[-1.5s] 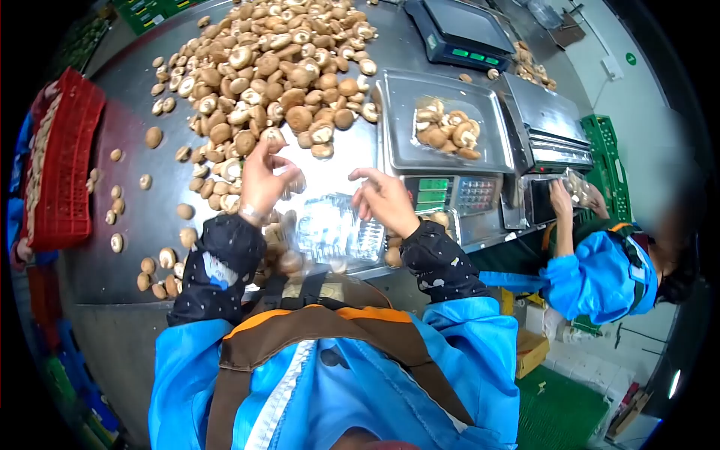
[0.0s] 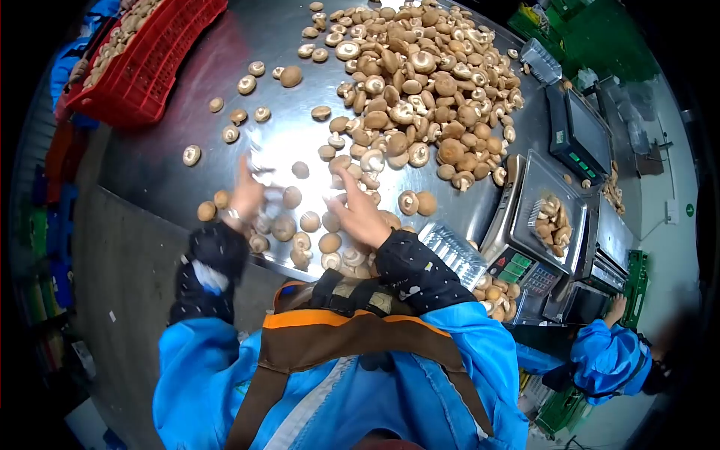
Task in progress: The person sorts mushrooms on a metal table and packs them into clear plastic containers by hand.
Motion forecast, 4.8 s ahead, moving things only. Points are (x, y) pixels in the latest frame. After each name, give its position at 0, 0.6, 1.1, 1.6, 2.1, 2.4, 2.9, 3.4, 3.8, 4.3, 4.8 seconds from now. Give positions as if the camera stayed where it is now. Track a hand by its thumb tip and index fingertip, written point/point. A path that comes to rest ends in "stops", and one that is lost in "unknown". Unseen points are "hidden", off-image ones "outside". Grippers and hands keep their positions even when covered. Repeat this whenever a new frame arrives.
clear plastic mushroom container: (551, 224) (551, 224) (551, 224) (551, 224) (551, 224) (551, 224) (551, 224) (551, 224) (554, 224) (593, 216) (616, 234)
clear plastic mushroom container: (273, 157) (276, 131) (310, 140) (407, 152) (408, 157) (411, 165) (404, 184) (409, 205) (429, 219) (466, 231) (539, 212)
left hand: (268, 187)/(258, 152) (265, 137)/(259, 110) (308, 145)/(289, 115) (394, 156)/(388, 132) (394, 184)/(388, 145) (377, 175)/(371, 131) (377, 166)/(375, 140) (388, 195)/(386, 160) (407, 210)/(410, 178) (454, 222)/(455, 194) (538, 203)/(533, 184)
right hand: (336, 196)/(339, 172) (383, 166)/(387, 166) (444, 343)/(447, 340) (430, 342)/(428, 332) (426, 208)/(443, 184) (431, 207)/(435, 184) (437, 216)/(440, 187) (438, 216)/(450, 182) (554, 240)/(545, 237) (595, 233)/(591, 230) (615, 247)/(609, 248)

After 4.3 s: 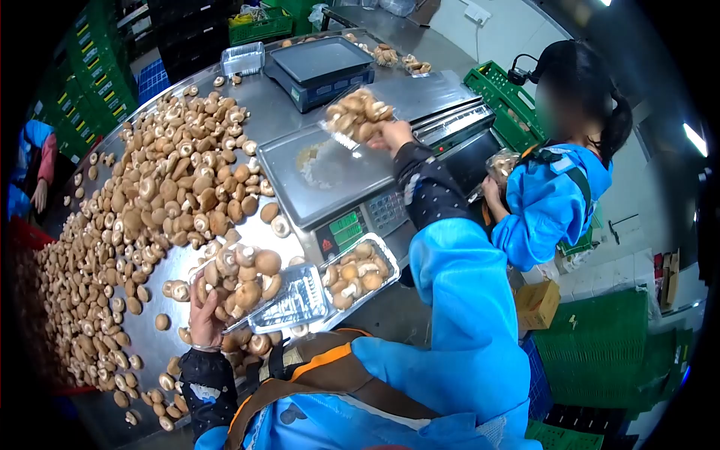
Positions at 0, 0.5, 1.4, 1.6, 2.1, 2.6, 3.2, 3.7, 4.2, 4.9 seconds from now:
clear plastic mushroom container: (358, 117) (417, 91) hidden hidden (419, 109) hidden hidden hidden hidden hidden
clear plastic mushroom container: (357, 273) (357, 273) (357, 273) (357, 273) (357, 273) (387, 259) (405, 241) stops
clear plastic mushroom container: (237, 281) (293, 186) (326, 158) stops
left hand: (214, 293)/(206, 269) (271, 189)/(261, 179) (263, 282)/(260, 263) (256, 279)/(258, 271) (284, 333)/(280, 323) (274, 334)/(277, 321) (276, 332)/(273, 329) (268, 333)/(270, 332) (267, 332)/(268, 317) (179, 369)/(172, 352)
right hand: (375, 125)/(371, 127) (430, 101)/(428, 106) (295, 290)/(290, 270) (284, 273)/(285, 271) (324, 245)/(327, 225) (403, 227)/(396, 227) (338, 282)/(332, 265) (301, 328)/(301, 326) (299, 326)/(303, 324) (201, 390)/(210, 393)

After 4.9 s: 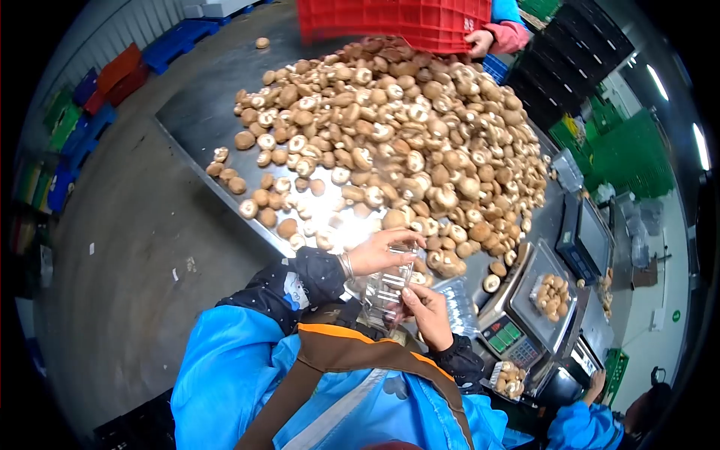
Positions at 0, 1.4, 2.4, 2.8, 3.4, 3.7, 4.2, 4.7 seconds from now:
clear plastic mushroom container: (388, 281) (334, 202) (279, 96) (293, 98) (473, 213) (541, 287) (547, 301) (547, 301)
left hand: (416, 260)/(424, 246) (318, 234)/(313, 195) (271, 97)/(266, 85) (279, 103)/(276, 86) (463, 228)/(466, 202) (530, 299)/(525, 273) (487, 271)/(492, 273) (456, 270)/(458, 268)
right hand: (407, 289)/(394, 295) (450, 260)/(459, 256) (415, 237)/(425, 226) (399, 222)/(406, 214) (495, 247)/(500, 242) (552, 314)/(555, 305) (543, 289)/(547, 278) (495, 262)/(495, 260)

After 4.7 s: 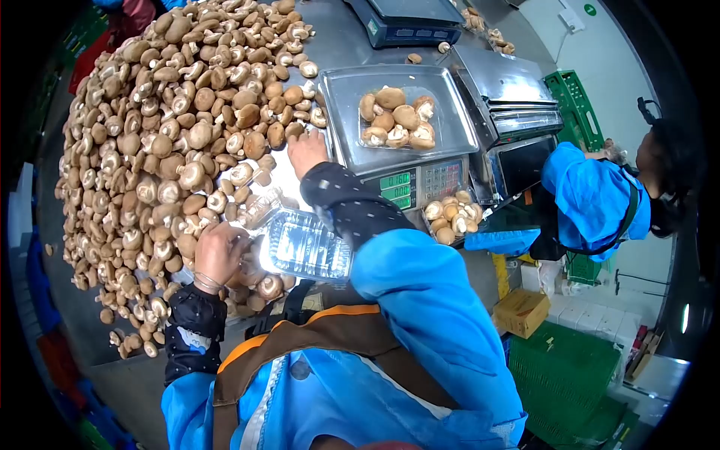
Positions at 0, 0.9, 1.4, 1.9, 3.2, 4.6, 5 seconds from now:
clear plastic mushroom container: hidden (255, 233) (152, 276) (109, 346) (134, 299) (149, 300) (152, 305)
left hand: (241, 241)/(240, 236) (239, 270)/(238, 268) (173, 302)/(151, 284) (117, 359)/(95, 355) (154, 299)/(130, 310) (169, 313)/(154, 295) (174, 321)/(158, 299)
right hand: (299, 149)/(298, 146) (288, 194)/(284, 170) (193, 269)/(173, 247) (183, 344)/(168, 347) (158, 304)/(148, 299) (170, 268)/(150, 254) (152, 273)/(141, 256)

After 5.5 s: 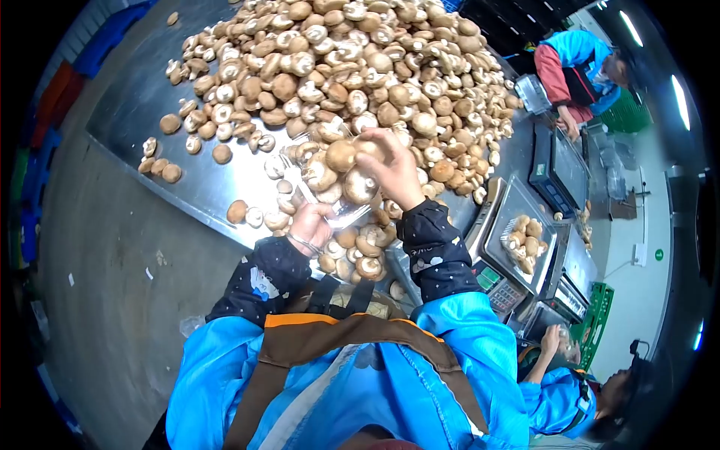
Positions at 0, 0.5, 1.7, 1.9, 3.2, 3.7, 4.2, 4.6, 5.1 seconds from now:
clear plastic mushroom container: (330, 174) (378, 167) (459, 258) (473, 260) (528, 246) stops
stack of empty clear plastic containers: (402, 270) (402, 270) (402, 270) (402, 270) (402, 270) (411, 265) (415, 262) (417, 263) (423, 265)
round brown mushroom: (367, 151) hidden (539, 282) (539, 282) (539, 282) (580, 267) (581, 235) (580, 208) (580, 208)
left hand: (332, 213)/(337, 179) (384, 219)/(373, 178) (434, 247)/(448, 226) (456, 250)/(467, 225) (475, 252)/(486, 236) (409, 283)/(412, 280) (402, 281)/(412, 281) (400, 281)/(412, 278) (399, 280)/(407, 278)
right hand: (357, 159)/(365, 137) (425, 204)/(442, 176) (501, 253)/(481, 241) (508, 273)/(495, 255) (551, 285)/(551, 281) (546, 244)/(559, 237) (545, 253)/(561, 247) (543, 248)/(554, 240) (509, 255)/(516, 238)

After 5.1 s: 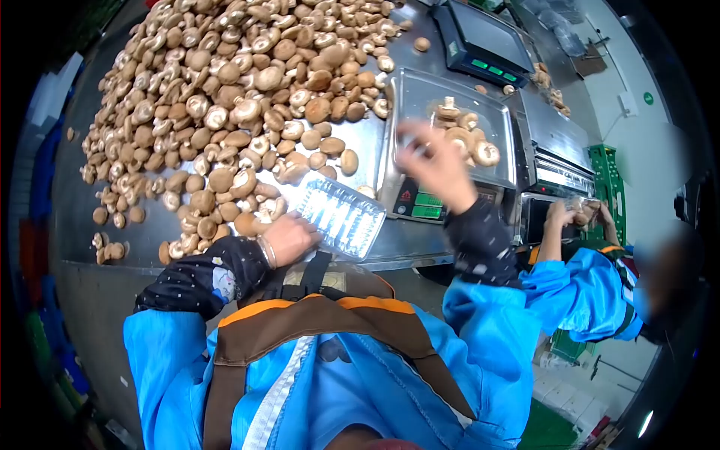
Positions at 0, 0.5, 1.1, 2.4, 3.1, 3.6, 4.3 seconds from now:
clear plastic mushroom container: hidden (328, 203) (322, 205) (165, 227) (147, 203) (191, 193) (172, 194)
stack of empty clear plastic containers: (340, 215) (335, 217) (333, 231) hidden hidden hidden hidden
left hand: (304, 245)/(315, 239) (302, 221)/(307, 221) (312, 225)/(322, 166) (168, 240)/(166, 228) (144, 216)/(126, 211) (185, 217)/(167, 203) (165, 223)/(168, 187)
right hand: (395, 159)/(399, 132) (331, 247)/(336, 245) (330, 235)/(326, 233) (179, 264)/(171, 258) (177, 232)/(160, 223) (224, 201)/(199, 183) (152, 181)/(155, 159)

